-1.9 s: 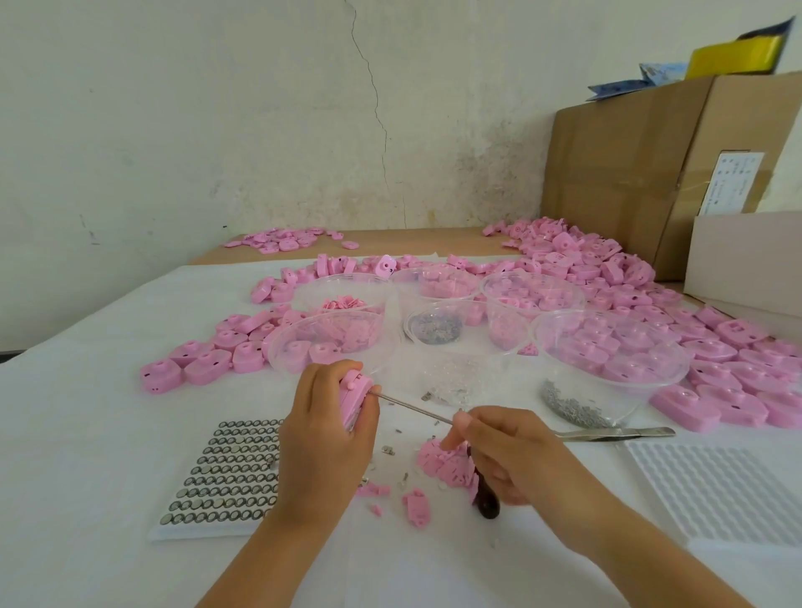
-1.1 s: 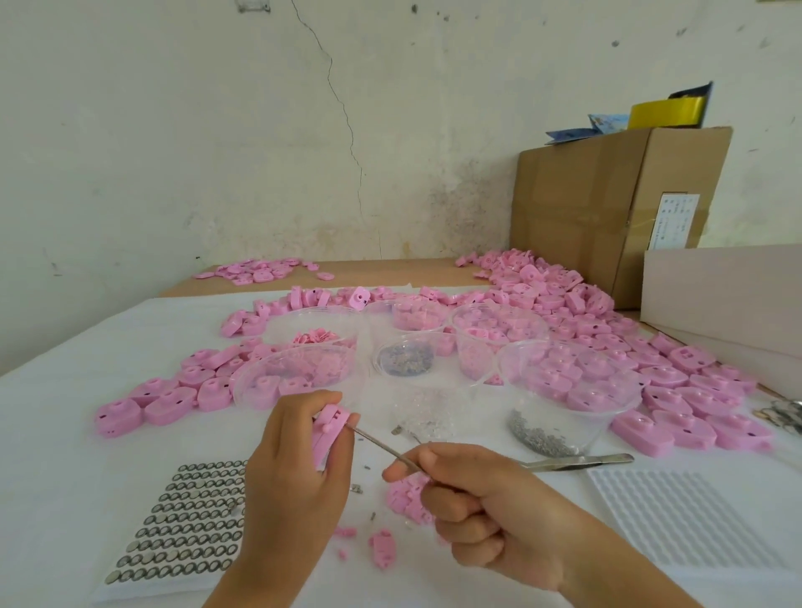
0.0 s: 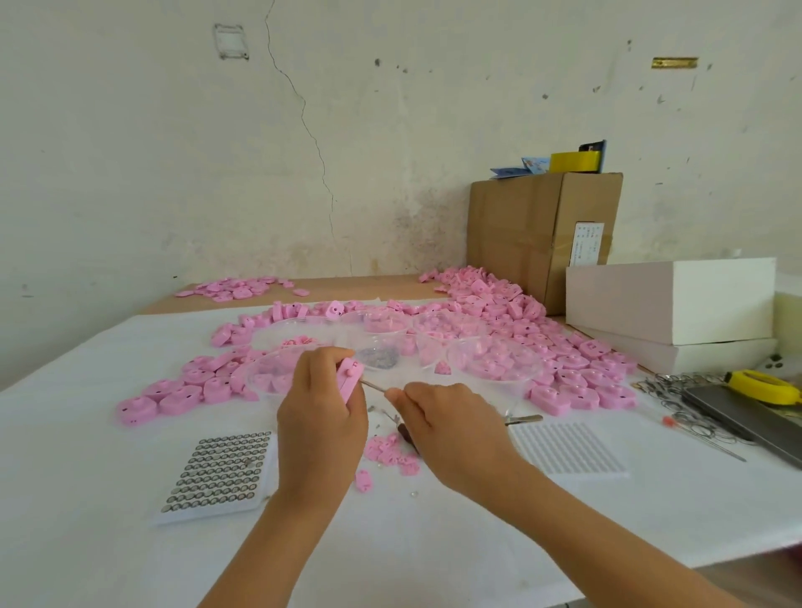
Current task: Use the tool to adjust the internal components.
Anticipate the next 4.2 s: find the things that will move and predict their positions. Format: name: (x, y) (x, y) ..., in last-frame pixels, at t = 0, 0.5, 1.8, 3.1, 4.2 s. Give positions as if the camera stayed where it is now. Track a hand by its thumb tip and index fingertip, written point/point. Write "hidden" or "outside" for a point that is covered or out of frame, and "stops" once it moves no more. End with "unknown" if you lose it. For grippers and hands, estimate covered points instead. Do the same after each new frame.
pink toy projector shell: (350, 377) (345, 403) (345, 438) (334, 437) (318, 423)
thin metal tool with clear handle and orange collar: (380, 389) (387, 412) (385, 440) (389, 451) (411, 431)
left hand: (350, 386)/(344, 363) (360, 395)/(349, 385) (359, 434)/(359, 422) (345, 425)/(339, 413) (345, 411)/(337, 386)
right hand: (386, 391)/(423, 429) (412, 432)/(421, 437) (408, 481)/(429, 481) (373, 442)/(388, 469) (419, 408)/(408, 435)

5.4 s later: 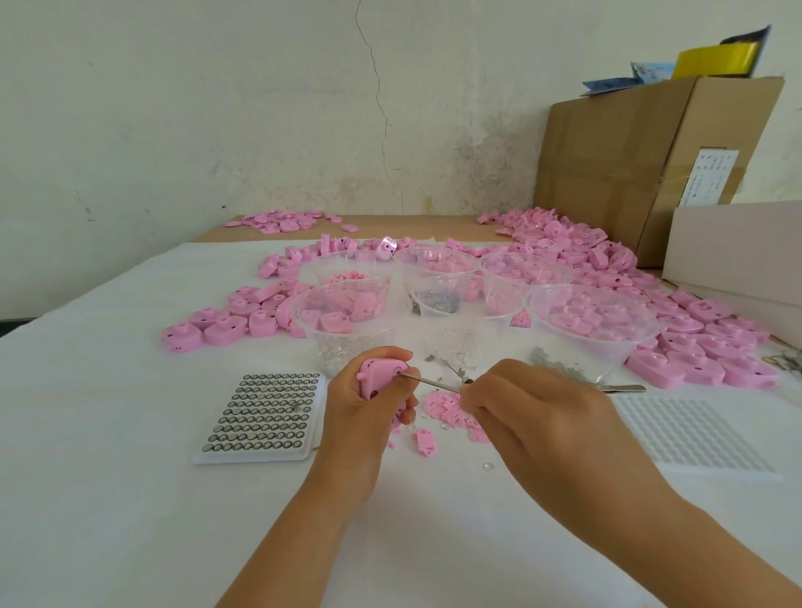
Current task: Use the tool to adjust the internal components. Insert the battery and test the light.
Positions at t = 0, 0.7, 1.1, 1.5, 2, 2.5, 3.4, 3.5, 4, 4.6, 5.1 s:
pink toy projector shell: (381, 377) (392, 388) (392, 389) (403, 391) (426, 400) (387, 431) (399, 413) (402, 416) (388, 413) (431, 417) (419, 381)
thin metal tool with clear handle and orange collar: (449, 389) (461, 407) (461, 415) (492, 420) (515, 433) (538, 445) stops
left hand: (415, 377)/(417, 363) (413, 380)/(420, 368) (412, 377)/(418, 364) (445, 385)/(410, 354) (437, 360)/(437, 394) (388, 344)/(387, 414) (367, 334)/(405, 384) (369, 336)/(408, 394) (339, 336)/(381, 366) (423, 356)/(416, 391) (423, 342)/(408, 378)
right hand: (488, 418)/(487, 424) (474, 402)/(484, 435) (474, 422)/(490, 458) (498, 412)/(512, 456) (415, 415)/(448, 424) (380, 415)/(423, 456) (391, 430)/(444, 445) (390, 423)/(431, 442) (370, 430)/(402, 425) (435, 424)/(419, 404) (412, 399)/(418, 364)

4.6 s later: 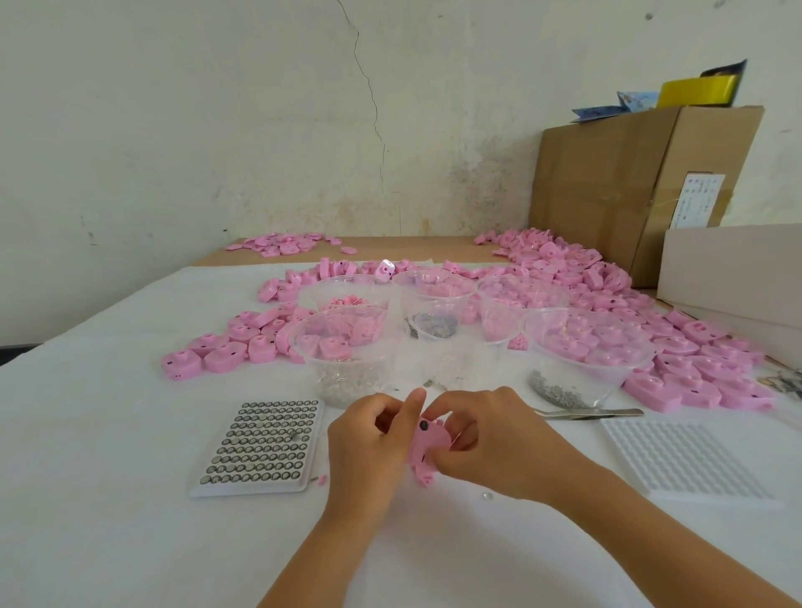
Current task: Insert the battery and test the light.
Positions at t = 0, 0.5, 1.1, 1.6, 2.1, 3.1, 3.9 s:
pink toy projector shell: (429, 445) (416, 410) (459, 297) (461, 302) (428, 338) outside hidden
left hand: (420, 384)/(414, 420) (419, 371)/(405, 407) (469, 247)/(457, 277) (471, 249)/(454, 282) (425, 292)/(412, 329) (99, 390)/(49, 357) (240, 364)/(243, 351)
right hand: (432, 453)/(416, 433) (409, 429)/(415, 393) (481, 320)/(451, 272) (480, 328)/(463, 253) (427, 359)/(452, 343) (273, 448)/(267, 459) (381, 417)/(377, 429)

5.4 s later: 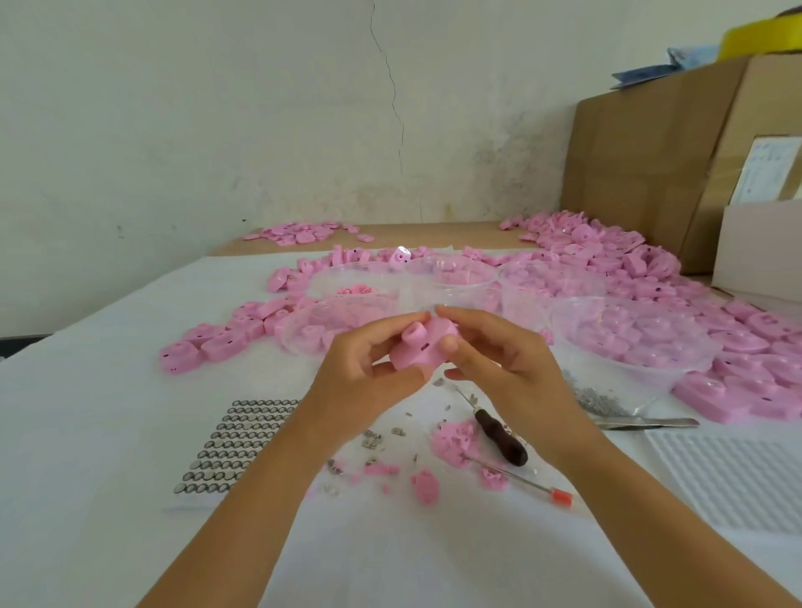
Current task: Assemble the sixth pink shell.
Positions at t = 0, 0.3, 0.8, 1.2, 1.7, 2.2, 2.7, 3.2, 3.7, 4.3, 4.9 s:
pink toy projector shell: (422, 346) (448, 369) (410, 359) (442, 384) (442, 385) (441, 388) (436, 383) (446, 375) (456, 379) (468, 385) (463, 386)
left hand: (429, 367)/(437, 313) (448, 391)/(465, 346) (439, 374)/(418, 328) (467, 415)/(458, 351) (449, 386)/(456, 348) (449, 387)/(456, 354) (440, 380)/(448, 351) (442, 385)/(447, 352) (452, 390)/(456, 349) (462, 405)/(463, 364) (471, 405)/(468, 370)
right hand: (446, 341)/(427, 304) (471, 375)/(453, 342) (499, 457)/(498, 460) (520, 469)/(524, 467) (506, 474)/(515, 468) (479, 530)/(482, 493) (479, 505)/(471, 498) (483, 445)/(487, 449) (477, 383)/(483, 377) (475, 399)/(502, 376) (457, 392)/(459, 365)

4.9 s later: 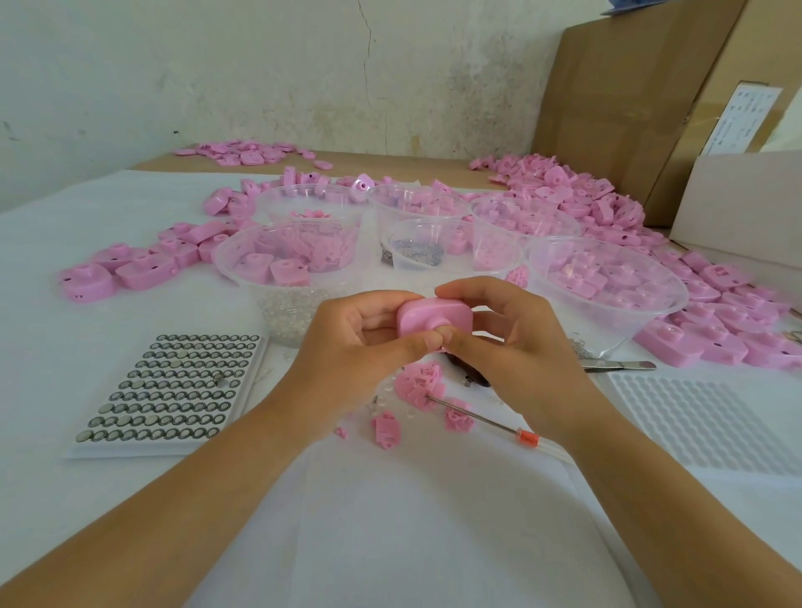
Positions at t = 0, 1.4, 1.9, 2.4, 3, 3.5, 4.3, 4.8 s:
pink toy projector shell: (435, 322) (427, 317) (405, 308) (395, 310) (420, 299) (445, 323) (450, 340) (450, 347)
left hand: (444, 343)/(441, 306) (453, 326)/(431, 291) (421, 308)/(404, 276) (407, 301)/(400, 275) (401, 278)/(420, 276) (456, 368)/(435, 303) (451, 371)/(453, 318) (458, 374)/(470, 320)
right hand: (427, 329)/(432, 298) (417, 337)/(416, 311) (413, 336)/(414, 297) (398, 415)/(392, 406) (477, 301)/(477, 292) (473, 305)/(467, 305) (448, 320)/(470, 311) (453, 323)/(466, 308)

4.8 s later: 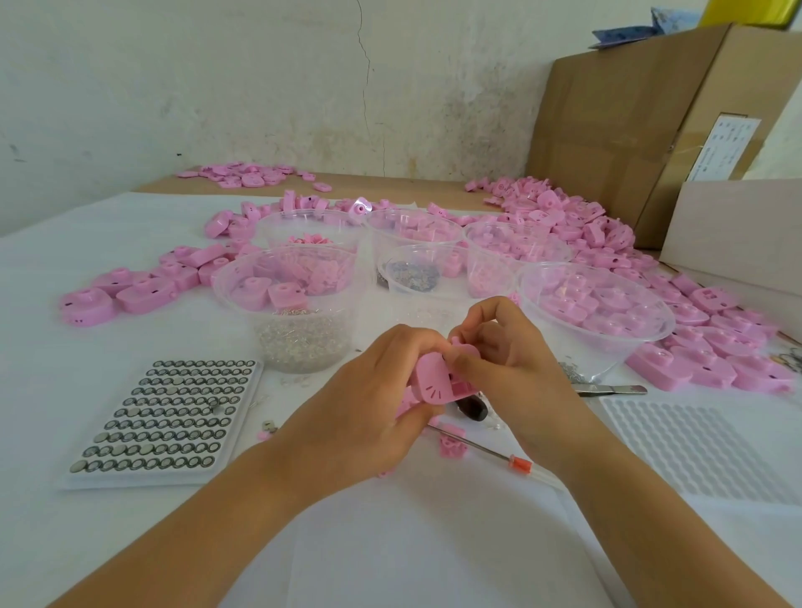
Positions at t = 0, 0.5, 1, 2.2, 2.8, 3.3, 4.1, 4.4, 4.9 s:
pink toy projector shell: (442, 375) (427, 326) (414, 358) (409, 353) (420, 348) (421, 352) (391, 345) (390, 341) (403, 344)
left hand: (450, 402)/(461, 349) (392, 326)/(415, 313) (420, 325)/(457, 361) (396, 310)/(454, 367) (403, 305)/(466, 361) (404, 307)/(466, 363) (410, 347)/(424, 318) (398, 323)/(401, 313) (401, 348)/(423, 336)
right hand: (445, 350)/(458, 336) (447, 341)/(426, 314) (422, 373)/(430, 351) (396, 372)/(417, 347) (411, 364)/(447, 292) (411, 362)/(437, 271) (464, 338)/(469, 338) (451, 370)/(467, 367) (482, 411)/(480, 401)

